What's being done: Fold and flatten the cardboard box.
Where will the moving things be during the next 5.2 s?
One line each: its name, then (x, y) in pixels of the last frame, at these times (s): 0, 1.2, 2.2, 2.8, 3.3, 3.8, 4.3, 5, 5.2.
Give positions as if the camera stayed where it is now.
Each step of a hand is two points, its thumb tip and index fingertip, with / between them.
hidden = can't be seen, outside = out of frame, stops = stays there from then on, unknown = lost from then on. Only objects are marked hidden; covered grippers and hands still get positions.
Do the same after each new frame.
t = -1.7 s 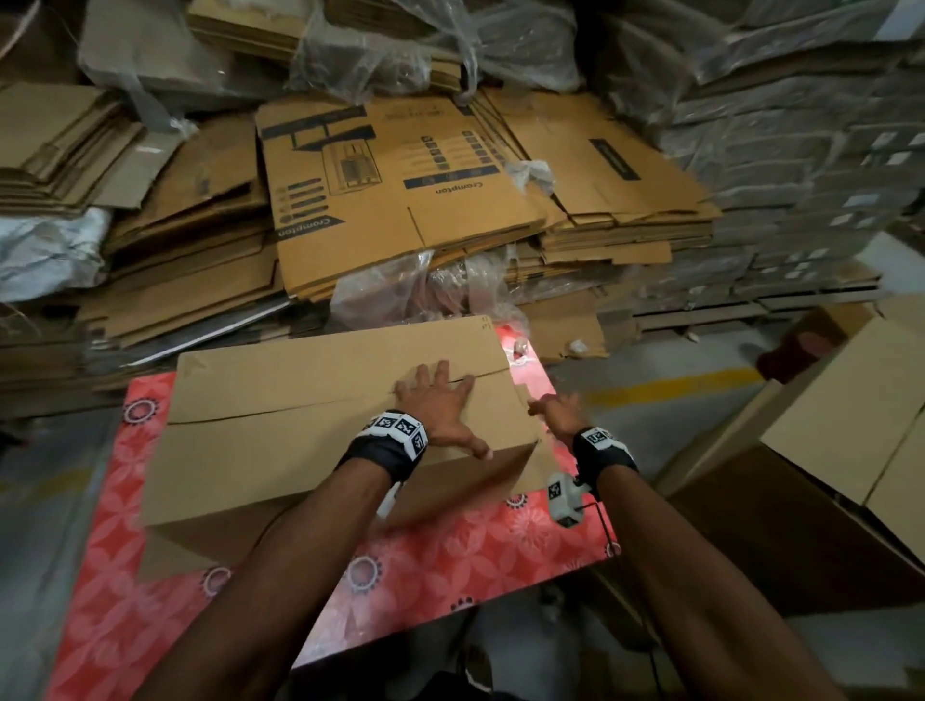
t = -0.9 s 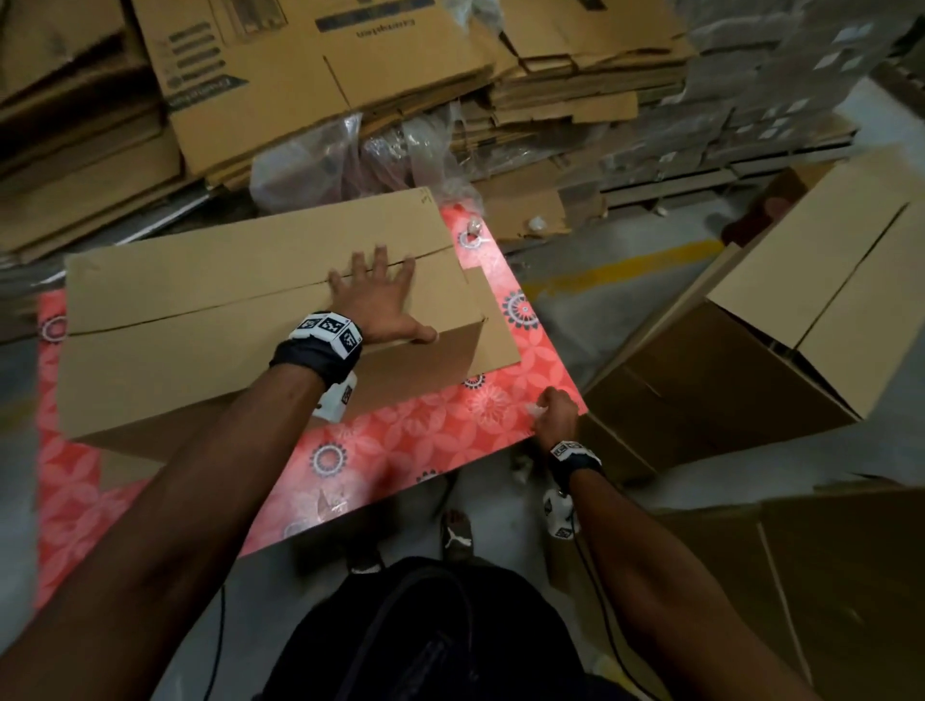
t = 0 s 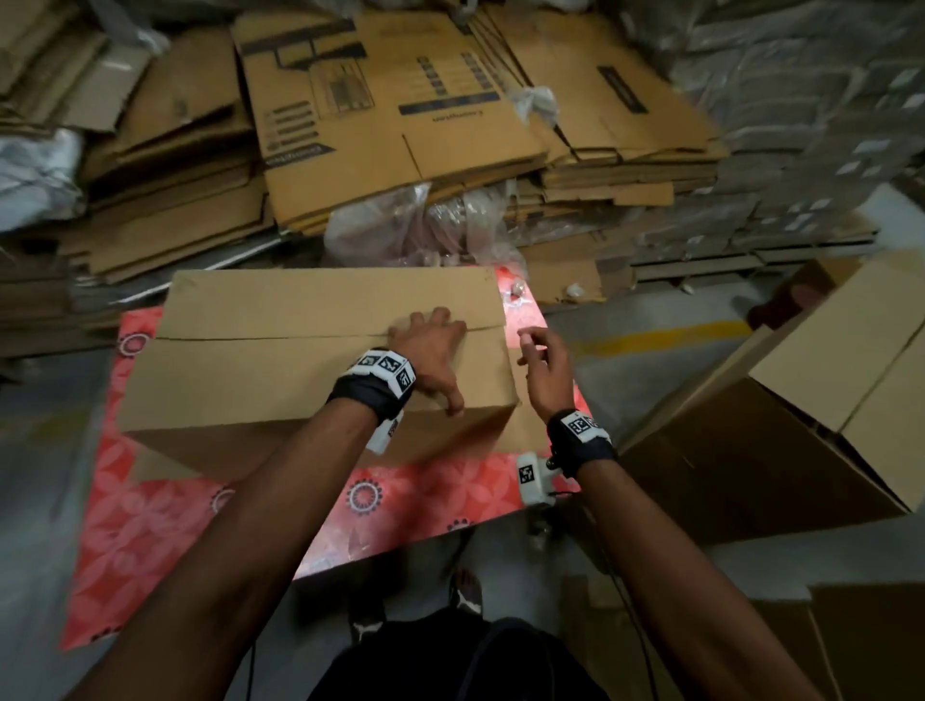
plain brown cardboard box: (321, 364) (314, 357) (291, 332) (283, 330) (292, 341) (324, 321) (357, 306) (379, 292) (361, 288)
left hand: (458, 421)/(461, 339) (356, 446)/(344, 386) (312, 423)/(248, 384) (278, 478)/(285, 427) (359, 428)/(327, 373) (391, 405)/(351, 359) (436, 379)/(398, 343) (288, 338)/(276, 334) (255, 331)/(245, 316)
right hand: (523, 341)/(520, 343) (459, 294)/(454, 301) (388, 367)/(388, 348) (312, 414)/(317, 387) (376, 394)/(356, 373) (482, 324)/(501, 305) (477, 352)/(509, 330) (296, 380)/(326, 338) (263, 389)/(307, 334)

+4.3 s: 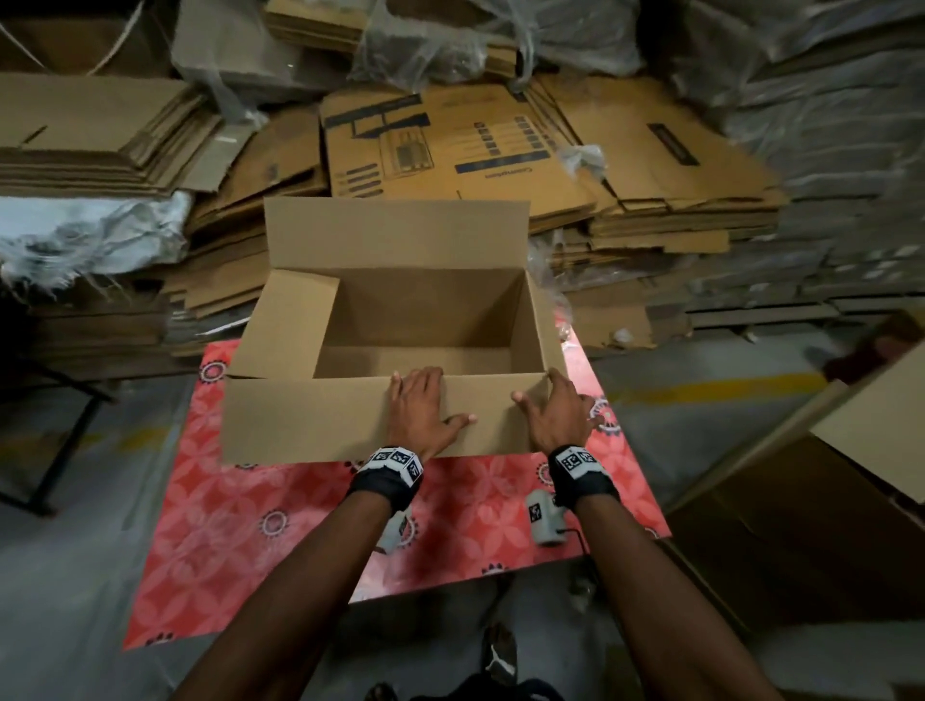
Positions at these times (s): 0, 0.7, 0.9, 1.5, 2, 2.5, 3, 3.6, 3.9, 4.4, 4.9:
plain brown cardboard box: (405, 344) (425, 332) (409, 328) (369, 337) (349, 318) (396, 319) (396, 322) (380, 319) (381, 383) (388, 388) (383, 392)
left hand: (474, 417)/(440, 380) (341, 372)/(331, 367) (313, 364)/(306, 350) (217, 419)/(198, 382) (265, 399)/(213, 375) (307, 410)/(278, 392) (316, 442)/(242, 408) (281, 385)/(256, 346) (292, 395)/(267, 366) (318, 415)/(297, 375) (352, 480)/(359, 392)
right hand: (516, 393)/(549, 372) (344, 410)/(374, 373) (315, 416)/(358, 368) (294, 467)/(321, 370) (369, 334)/(394, 286) (491, 372)/(578, 365) (502, 407)/(531, 371) (486, 309)/(510, 271) (487, 350)/(514, 322) (476, 367)/(491, 346) (407, 436)/(421, 368)

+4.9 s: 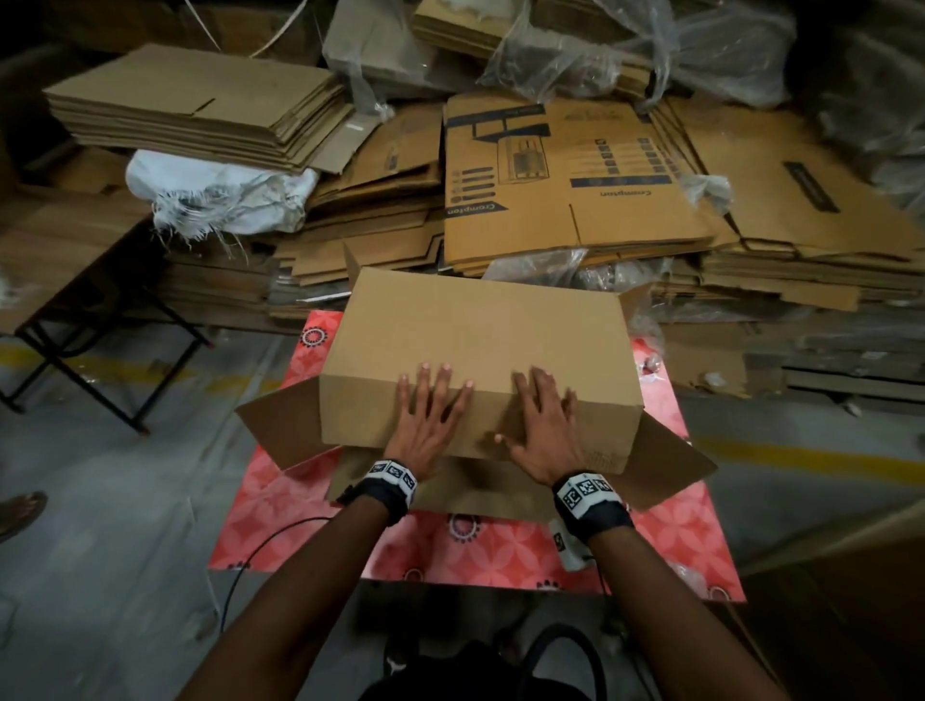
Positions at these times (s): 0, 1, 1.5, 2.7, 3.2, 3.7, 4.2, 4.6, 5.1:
plain brown cardboard box: (480, 387) (399, 393) (398, 416) (446, 366) (520, 324) (553, 288) (566, 202) (542, 165) (575, 139)
left hand: (435, 466)/(458, 383) (334, 497)/(345, 431) (336, 510)/(337, 472) (372, 446)/(373, 359) (383, 439)/(422, 291) (431, 279)/(444, 248) (419, 145)/(451, 134) (396, 76)/(424, 46) outside
right hand: (497, 435)/(521, 373) (394, 474)/(400, 408) (411, 501)/(424, 475) (502, 389)/(499, 368) (590, 316)/(591, 295) (645, 265)/(651, 249) (669, 163)/(685, 161) (698, 72)/(682, 35) outside

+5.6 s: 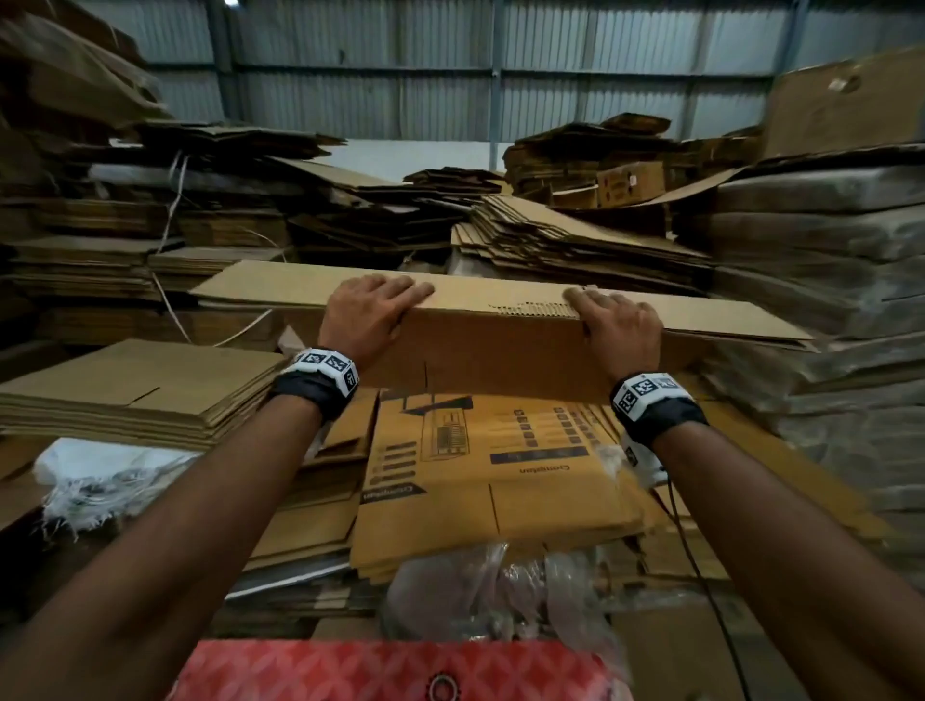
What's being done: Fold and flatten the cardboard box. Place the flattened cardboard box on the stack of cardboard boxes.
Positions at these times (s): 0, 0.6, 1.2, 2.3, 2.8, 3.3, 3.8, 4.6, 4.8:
plain brown cardboard box: (494, 330) (505, 474) (495, 460) (502, 465) (484, 473) stops
left hand: (404, 313)/(424, 282) (433, 527)/(456, 503) (430, 521)/(450, 504) (444, 538)/(455, 513) (460, 590)/(465, 571) outside outside outside outside
right hand: (585, 319)/(574, 292) (581, 530)/(556, 501) (575, 522)/(547, 496) (560, 540)/(552, 506) (555, 592)/(551, 591) outside outside unknown

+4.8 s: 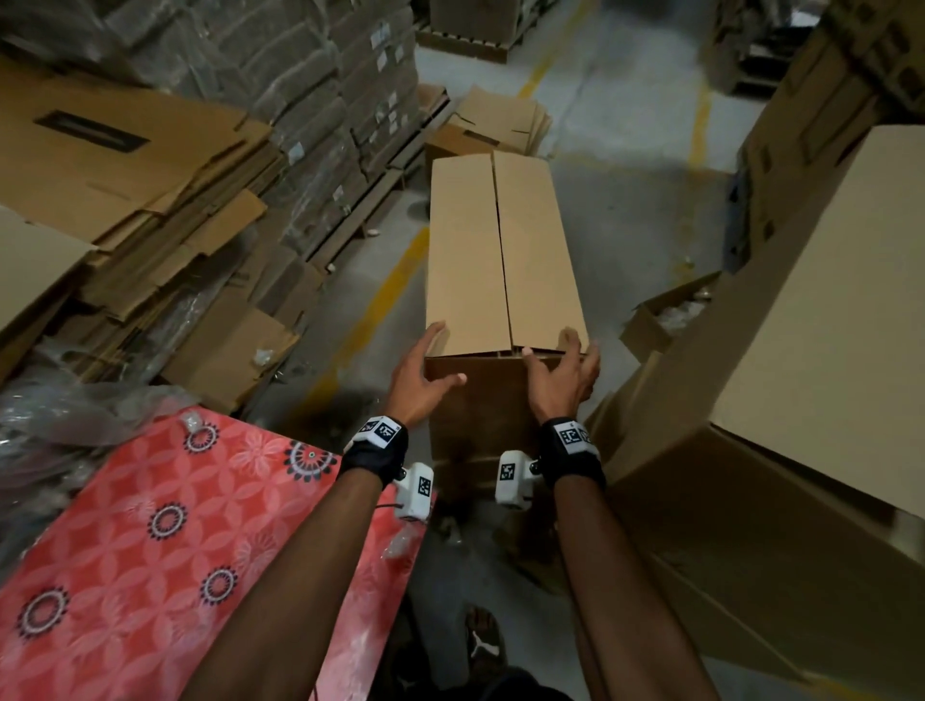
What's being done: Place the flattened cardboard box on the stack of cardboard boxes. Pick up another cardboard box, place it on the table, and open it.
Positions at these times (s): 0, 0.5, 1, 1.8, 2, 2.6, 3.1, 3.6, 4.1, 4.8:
plain brown cardboard box: (503, 286) (475, 291) (340, 389) outside outside (134, 700) outside outside outside outside
left hand: (462, 377)/(442, 324) (418, 368)/(414, 306) (292, 533)/(263, 475) outside outside outside outside outside outside outside
right hand: (526, 353)/(566, 332) (504, 364)/(532, 319) (401, 486)/(419, 422) outside outside outside/(192, 645) outside outside outside outside

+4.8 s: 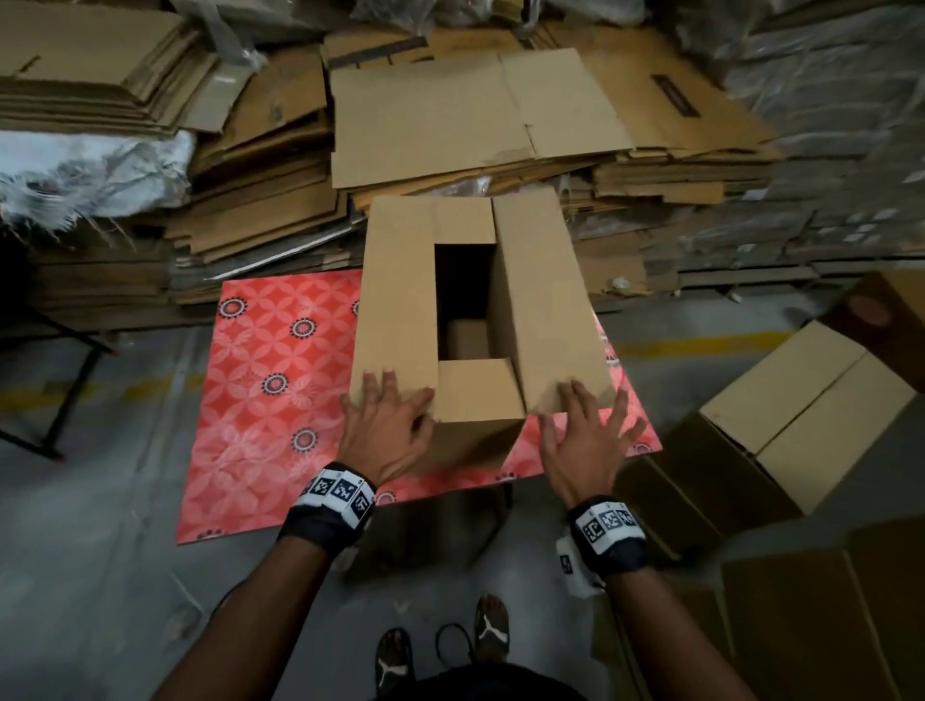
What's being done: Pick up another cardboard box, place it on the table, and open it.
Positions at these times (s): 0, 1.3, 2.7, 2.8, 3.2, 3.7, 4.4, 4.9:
plain brown cardboard box: (474, 325) (436, 321) (431, 325) (423, 325) (402, 334) (396, 325) (392, 320) (411, 329)
left hand: (431, 417)/(429, 384) (331, 407)/(320, 399) (430, 375)/(465, 325) (406, 398)/(443, 354) (281, 473)/(311, 437) (289, 457)/(303, 432) (300, 444)/(308, 422) (343, 411)/(302, 386)
right hand: (547, 412)/(565, 383) (477, 450)/(454, 398) (549, 395)/(522, 351) (529, 399)/(504, 363) (442, 431)/(441, 395) (423, 422)/(427, 387) (417, 422)/(422, 383) (374, 436)/(390, 403)

